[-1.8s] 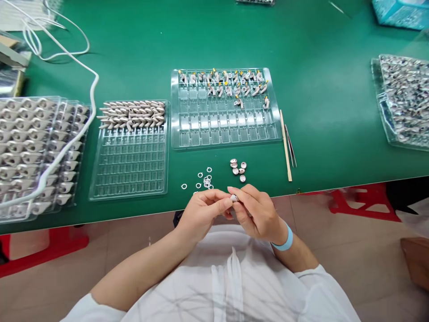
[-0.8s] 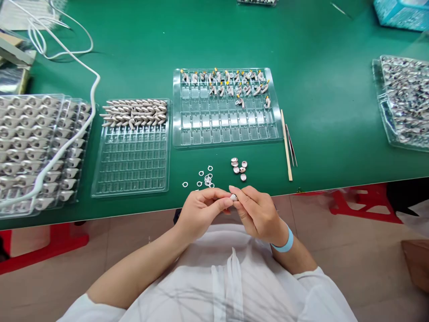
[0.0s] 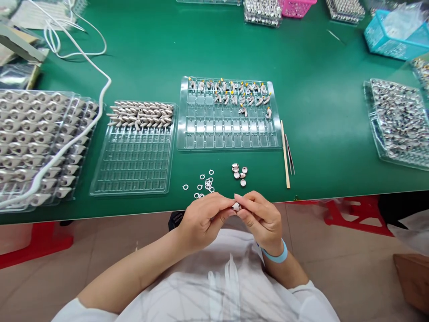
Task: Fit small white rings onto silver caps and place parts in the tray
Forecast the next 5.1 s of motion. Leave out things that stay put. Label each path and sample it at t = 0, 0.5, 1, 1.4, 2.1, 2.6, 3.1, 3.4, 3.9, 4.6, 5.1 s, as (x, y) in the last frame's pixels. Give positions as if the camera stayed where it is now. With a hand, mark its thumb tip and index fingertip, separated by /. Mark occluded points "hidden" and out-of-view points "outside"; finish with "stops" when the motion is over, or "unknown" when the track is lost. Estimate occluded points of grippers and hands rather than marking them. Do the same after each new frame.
left hand: (232, 211)/(239, 208) (229, 211)/(241, 208) (231, 212)/(242, 208) (227, 212)/(238, 208) (226, 212)/(237, 208) (227, 212)/(236, 207) (228, 212)/(235, 209) (226, 213)/(237, 209) (223, 211)/(237, 208) (227, 211)/(237, 207) (227, 211)/(238, 206)

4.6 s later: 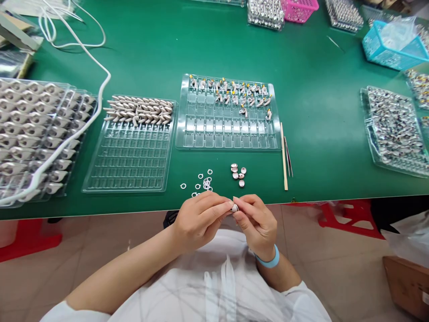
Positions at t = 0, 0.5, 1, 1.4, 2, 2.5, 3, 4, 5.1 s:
small silver and white cap assembly: (235, 208) (235, 207) (235, 208) (235, 208) (233, 204) (232, 203) (233, 205) (234, 213) (231, 221)
left hand: (225, 211)/(236, 207) (225, 212)/(237, 207) (227, 212)/(237, 209) (225, 212)/(237, 209) (225, 207)/(237, 202) (226, 206)/(236, 200) (225, 209)/(240, 202) (229, 218)/(235, 211) (230, 226)/(230, 211)
right hand: (238, 215)/(236, 200) (238, 214)/(234, 199) (239, 213)/(237, 200) (239, 215)/(238, 202) (237, 210)/(235, 197) (234, 211)/(229, 197) (237, 211)/(230, 202) (239, 219)/(232, 206) (235, 228)/(228, 217)

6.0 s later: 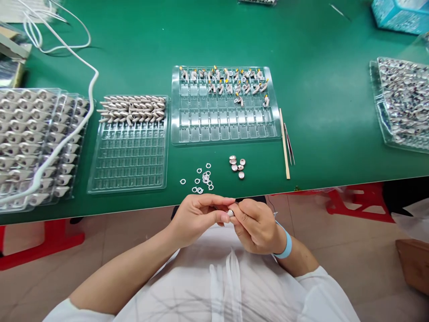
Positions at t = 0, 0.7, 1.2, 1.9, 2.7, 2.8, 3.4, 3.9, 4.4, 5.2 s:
left hand: (232, 217)/(235, 203) (231, 212)/(233, 199) (230, 211)/(233, 197) (229, 214)/(233, 199) (232, 211)/(234, 196) (232, 212)/(234, 197) (231, 218)/(235, 203) (230, 215)/(235, 202) (229, 207)/(232, 196) (233, 211)/(237, 191)
right hand: (235, 223)/(227, 208) (233, 218)/(224, 205) (235, 213)/(226, 206) (234, 219)/(225, 204) (237, 214)/(228, 201) (237, 215)/(228, 202) (237, 223)/(230, 207) (235, 222)/(227, 204) (232, 213)/(225, 198) (239, 211)/(229, 196)

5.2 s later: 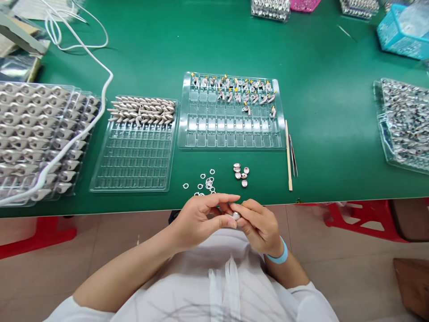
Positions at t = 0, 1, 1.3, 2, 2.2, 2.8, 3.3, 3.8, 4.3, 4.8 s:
small silver and white cap assembly: (236, 216) (236, 219) (236, 219) (236, 213) (236, 213) (235, 219) (238, 217) (238, 222) (236, 224) (236, 225)
left hand: (235, 221)/(241, 201) (237, 222)/(241, 203) (236, 221)/(241, 203) (237, 217)/(239, 216) (237, 215)/(239, 216) (236, 220)/(238, 219) (238, 224)/(240, 203) (237, 228)/(243, 211) (238, 231)/(242, 213) (238, 234)/(243, 212)
right hand: (242, 222)/(233, 206) (241, 223)/(233, 212) (241, 224)/(236, 211) (240, 222)/(238, 204) (240, 221)/(238, 203) (239, 225)/(235, 208) (242, 224)/(236, 211) (244, 229)/(235, 220) (241, 231)/(236, 216) (241, 232)/(236, 218)

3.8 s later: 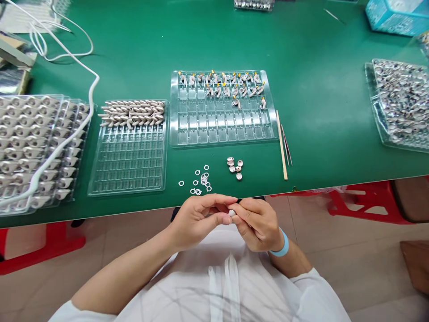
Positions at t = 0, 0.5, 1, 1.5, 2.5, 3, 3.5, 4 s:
left hand: (232, 218)/(237, 202) (232, 221)/(236, 204) (233, 224)/(237, 203) (233, 223)/(237, 206) (233, 217)/(235, 204) (237, 222)/(238, 207) (234, 227)/(233, 214) (234, 229)/(233, 214)
right hand: (238, 218)/(228, 211) (236, 221)/(229, 206) (236, 222)/(229, 208) (238, 225)/(231, 209) (235, 218)/(228, 202) (239, 217)/(229, 202) (238, 219)/(227, 206) (237, 222)/(227, 205)

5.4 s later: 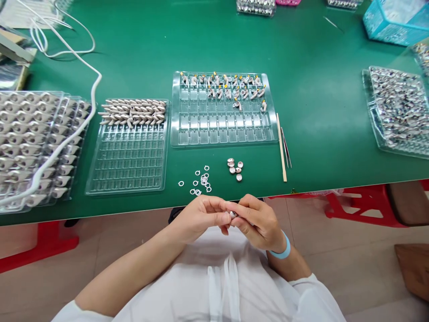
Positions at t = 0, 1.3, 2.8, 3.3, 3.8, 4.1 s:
left hand: (233, 217)/(237, 217) (233, 216)/(232, 214) (236, 226)/(239, 210) (233, 225)/(238, 209) (232, 231)/(236, 212) (233, 230)/(237, 207)
right hand: (238, 222)/(229, 204) (237, 221)/(232, 203) (238, 226)/(228, 215) stops

